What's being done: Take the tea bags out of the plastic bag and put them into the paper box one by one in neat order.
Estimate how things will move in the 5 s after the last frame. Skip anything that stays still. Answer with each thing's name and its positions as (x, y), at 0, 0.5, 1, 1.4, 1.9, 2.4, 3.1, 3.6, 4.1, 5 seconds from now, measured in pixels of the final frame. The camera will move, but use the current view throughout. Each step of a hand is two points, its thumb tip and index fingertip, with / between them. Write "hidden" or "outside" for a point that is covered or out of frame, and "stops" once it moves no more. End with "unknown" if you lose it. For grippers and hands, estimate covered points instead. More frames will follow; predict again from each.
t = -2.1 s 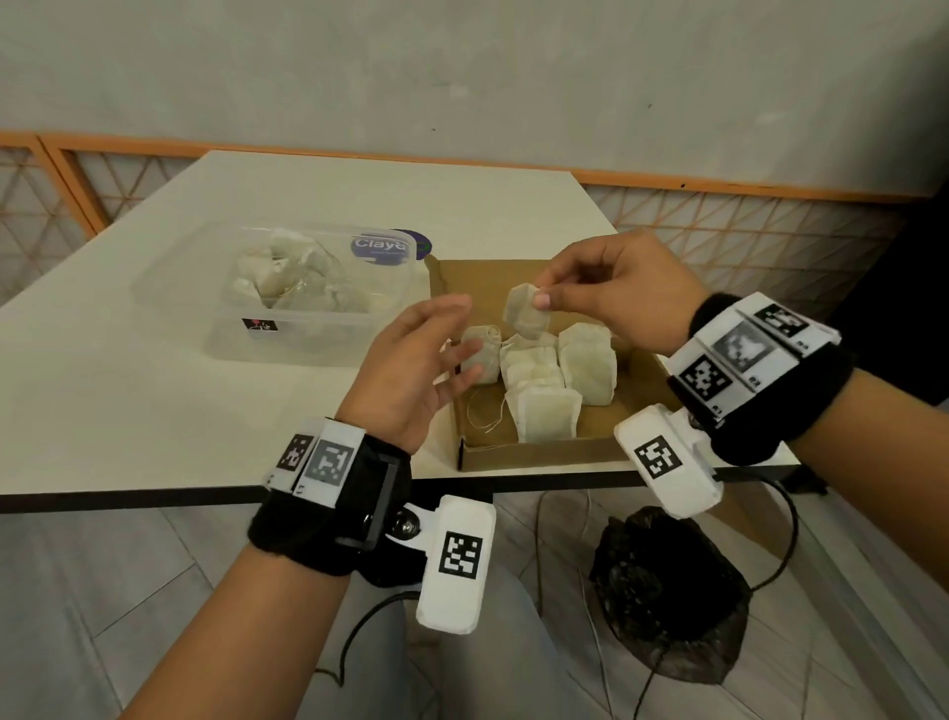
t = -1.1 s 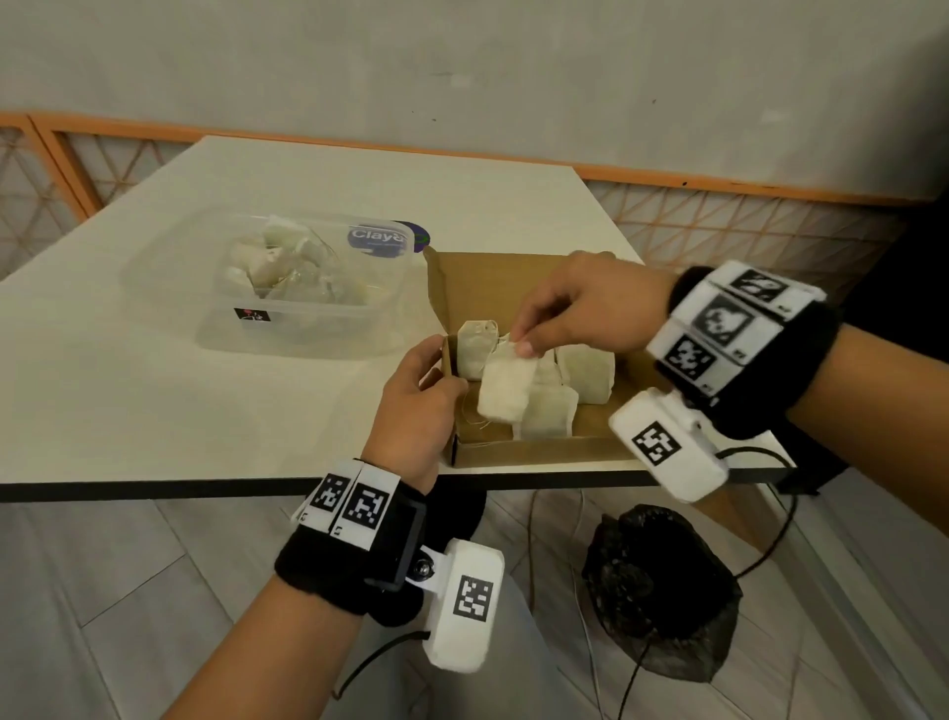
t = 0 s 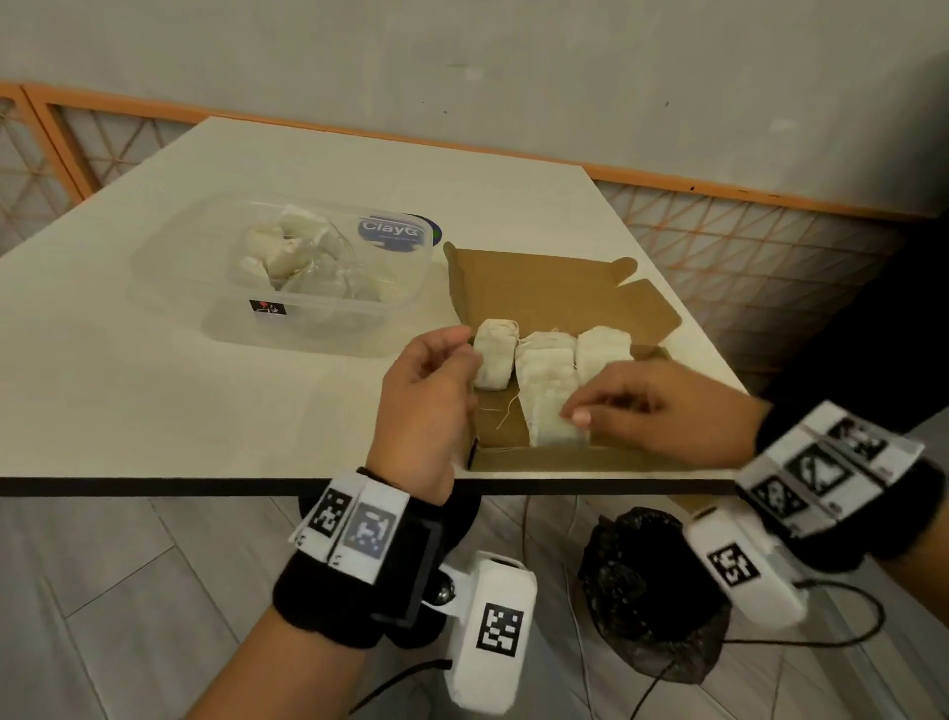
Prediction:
bunch of white tea bags: (285, 246) (285, 246) (285, 246) (285, 246) (295, 268) (299, 195) (330, 197) (517, 317) (474, 303) (464, 309)
left hand: (473, 351)/(474, 328) (413, 254)/(418, 227) (250, 236)/(236, 236) (284, 266)/(271, 236) (272, 263)/(293, 249) (315, 287)/(296, 241) (300, 136)/(419, 191) (540, 295)/(549, 295) (478, 275)/(490, 278) (476, 281)/(487, 281)
right hand: (572, 419)/(558, 419) (592, 384)/(557, 367) (342, 265)/(342, 230) (317, 284)/(327, 241) (314, 293)/(305, 269) (323, 197)/(333, 189) (352, 194)/(357, 187) (642, 313)/(644, 279) (621, 365)/(623, 328) (540, 412)/(552, 459)

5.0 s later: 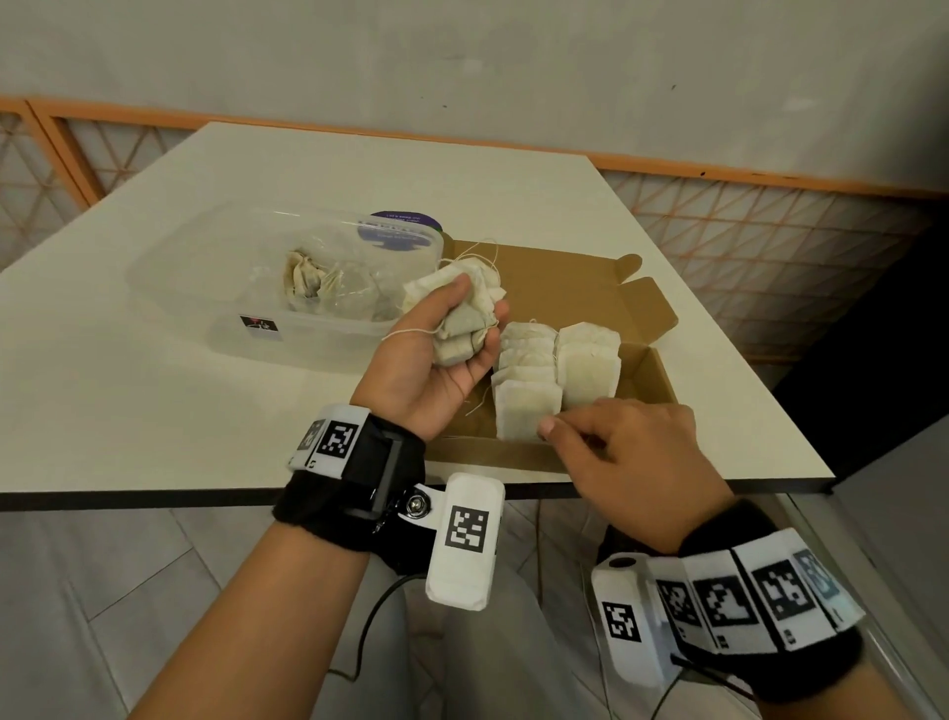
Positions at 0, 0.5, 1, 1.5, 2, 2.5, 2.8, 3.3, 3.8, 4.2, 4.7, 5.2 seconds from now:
bunch of white tea bags: (457, 309) (455, 308) (485, 318) (498, 341) (497, 341) (498, 340) (497, 339) (423, 317) (423, 315) (423, 318) (472, 340) (468, 335)
white tea bag: hidden hidden hidden (534, 307) (534, 306) (527, 304) (529, 301) (533, 362) (505, 415) (492, 404) (502, 419) (502, 419)
left hand: (471, 279)/(482, 278) (469, 278)/(481, 278) (503, 280)/(518, 290) (548, 318)/(551, 321) (547, 314)/(547, 318) (548, 321)/(547, 320) (548, 315)/(546, 313) (437, 271)/(443, 282) (448, 274)/(450, 281) (441, 272)/(453, 284) (446, 272)/(518, 309) (475, 307)/(498, 307)
right hand: (541, 414)/(556, 462) (519, 424)/(515, 416) (563, 306)/(565, 295) (551, 277)/(557, 277) (570, 243)/(564, 279) (602, 287)/(610, 291) (545, 261)/(538, 264) (537, 348)/(534, 343) (506, 394)/(512, 386) (486, 436)/(465, 439) (480, 334)/(498, 306) (499, 323)/(492, 328)

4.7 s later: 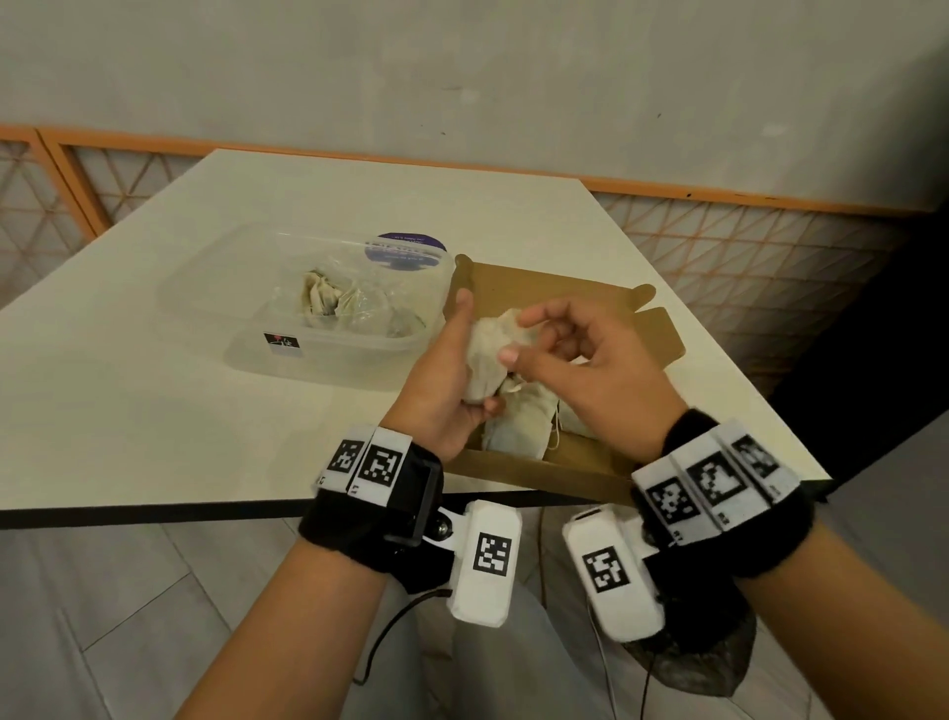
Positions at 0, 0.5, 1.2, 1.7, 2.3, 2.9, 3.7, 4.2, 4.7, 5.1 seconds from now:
bunch of white tea bags: (494, 353) (487, 348) (493, 344) (483, 337) (482, 337) (482, 338) (484, 339) (485, 337) (482, 339) (490, 339)
white tea bag: hidden (510, 339) (553, 340) (650, 411) (642, 392) (643, 393) (644, 394) (647, 426) (639, 402) (642, 397)
left hand: (463, 290)/(531, 324) (490, 323)/(510, 322) (521, 333)/(521, 327) (497, 315)/(498, 318) (496, 314)/(497, 318) (496, 313)/(499, 320) (497, 316)/(500, 320) (497, 315)/(500, 319) (497, 316)/(501, 320) (493, 310)/(507, 316)
right hand: (500, 348)/(515, 321) (514, 338)/(507, 342) (552, 318)/(557, 313) (643, 388)/(645, 382) (638, 365)/(640, 352) (590, 439)/(555, 408) (636, 376)/(649, 366) (632, 399)/(637, 391) (630, 358)/(636, 344) (563, 323)/(569, 321)

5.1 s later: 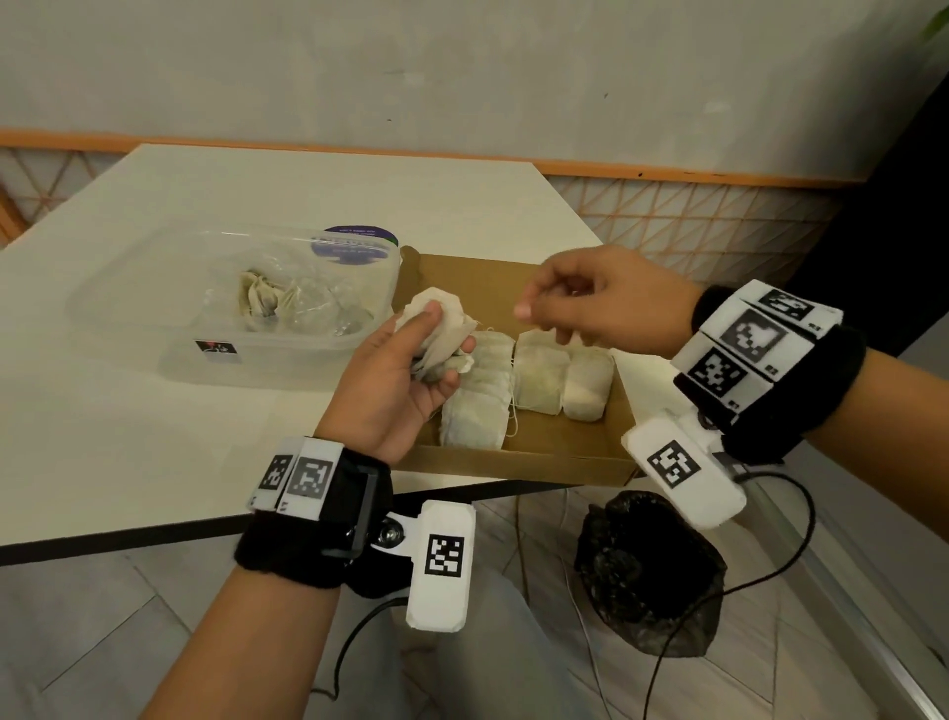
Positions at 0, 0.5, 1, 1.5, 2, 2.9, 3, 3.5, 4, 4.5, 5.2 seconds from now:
bunch of white tea bags: (439, 331) (461, 348) (447, 336) (459, 332) (451, 327) (469, 345) (464, 362) (439, 347) (428, 345) (444, 357) (434, 363)
white tea bag: hidden (481, 305) (515, 299) (504, 336) (591, 408) (580, 401) (580, 401) (580, 401) (580, 401) (557, 401) (562, 390)
white tea bag: hidden hidden (442, 310) (461, 312) (453, 310) (476, 318) (484, 327) (544, 327) (473, 423) stops
left hand: (439, 301)/(454, 306) (467, 332)/(481, 328) (467, 318)/(467, 316) (477, 332)/(479, 324) (464, 320)/(468, 311) (481, 338)/(487, 322) (489, 353)/(495, 332) (437, 317)/(442, 294) (425, 316)/(426, 285) (442, 325)/(450, 301) (440, 328)/(452, 303)
right hand: (511, 310)/(518, 307) (496, 299)/(507, 298) (532, 288)/(526, 280) (509, 317)/(503, 318) (586, 385)/(581, 380) (529, 318)/(526, 293) (485, 324)/(482, 279) (528, 321)/(541, 312) (465, 426)/(466, 418) (484, 340)/(486, 311) (556, 358)/(550, 347)

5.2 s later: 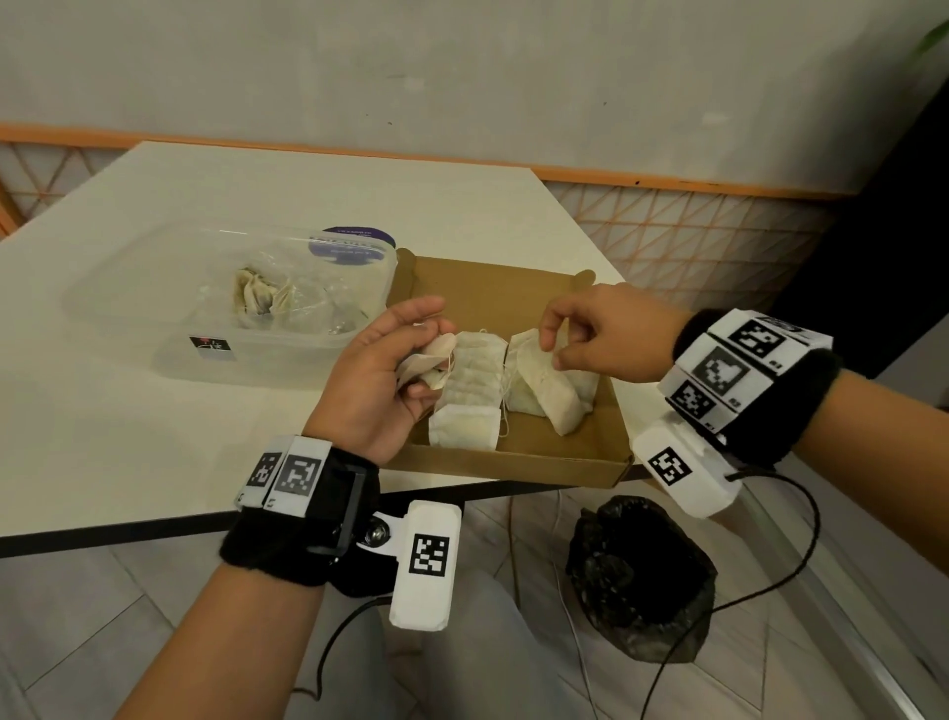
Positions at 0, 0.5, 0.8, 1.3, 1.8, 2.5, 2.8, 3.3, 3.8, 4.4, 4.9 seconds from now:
bunch of white tea bags: (427, 362) (429, 361) (430, 362) (434, 363) (449, 372) (471, 408) (468, 401) (467, 399) stops
white tea bag: (584, 386) (584, 386) (584, 386) (584, 386) (584, 386) (584, 386) (584, 386) (553, 395) (536, 387) stops
white tea bag: (552, 390) (556, 389) (547, 388) (539, 387) (529, 374) (520, 346) (504, 339) (501, 336) (504, 347) (500, 344) (506, 352)
left hand: (434, 328)/(445, 304) (437, 327)/(448, 306) (437, 327)/(448, 308) (438, 327)/(450, 308) (464, 353)/(477, 303) (511, 369)/(514, 357) (491, 351)/(498, 363) (491, 349)/(493, 360) (501, 363)/(484, 331) (487, 350)/(496, 356) (489, 358)/(483, 359)
right hand: (548, 360)/(543, 350) (549, 369)/(545, 362) (536, 360)/(517, 352) (536, 355)/(529, 352) (524, 349)/(519, 334) (510, 327)/(506, 315) (526, 375)/(540, 380) (539, 375)/(521, 370) (509, 351)/(503, 323) (502, 324)/(493, 315) (504, 333)/(502, 308)

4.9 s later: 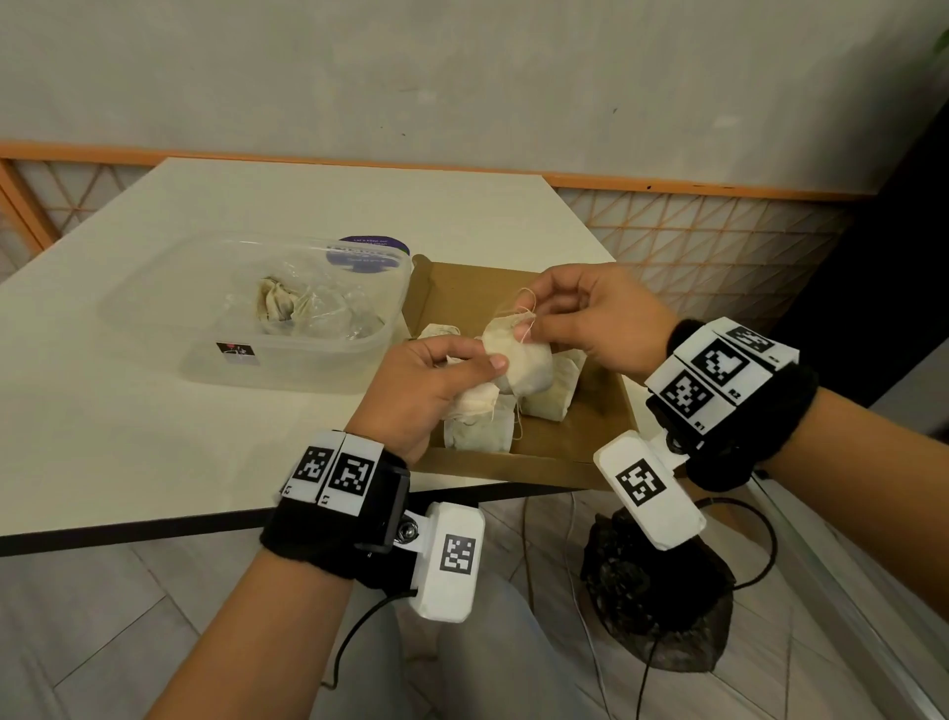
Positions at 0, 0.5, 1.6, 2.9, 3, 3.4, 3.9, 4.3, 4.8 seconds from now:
bunch of white tea bags: (474, 399) (469, 388) (468, 388) (477, 397) (478, 395) (477, 393) (471, 384) (458, 367) (452, 366)
white tea bag: (519, 355) (516, 340) (522, 368) (579, 376) (600, 396) (592, 395) (590, 391) (595, 359) hidden
white tea bag: hidden hidden hidden hidden hidden hidden hidden (463, 361) (516, 356)
left hand: (502, 361)/(497, 362) (494, 339)/(491, 349) (489, 336)/(490, 340) (501, 350)/(504, 348) (499, 350)/(501, 348) (496, 346)/(499, 348) (474, 326)/(490, 339) (451, 323)/(475, 328) (443, 368)/(477, 328)
right hand: (517, 337)/(515, 313) (522, 315)/(526, 303) (525, 346)/(525, 331) (567, 361)/(567, 351) (590, 382)/(585, 377) (589, 364)/(591, 350) (604, 399)/(598, 403) (477, 398)/(485, 380) (528, 355)/(535, 351)

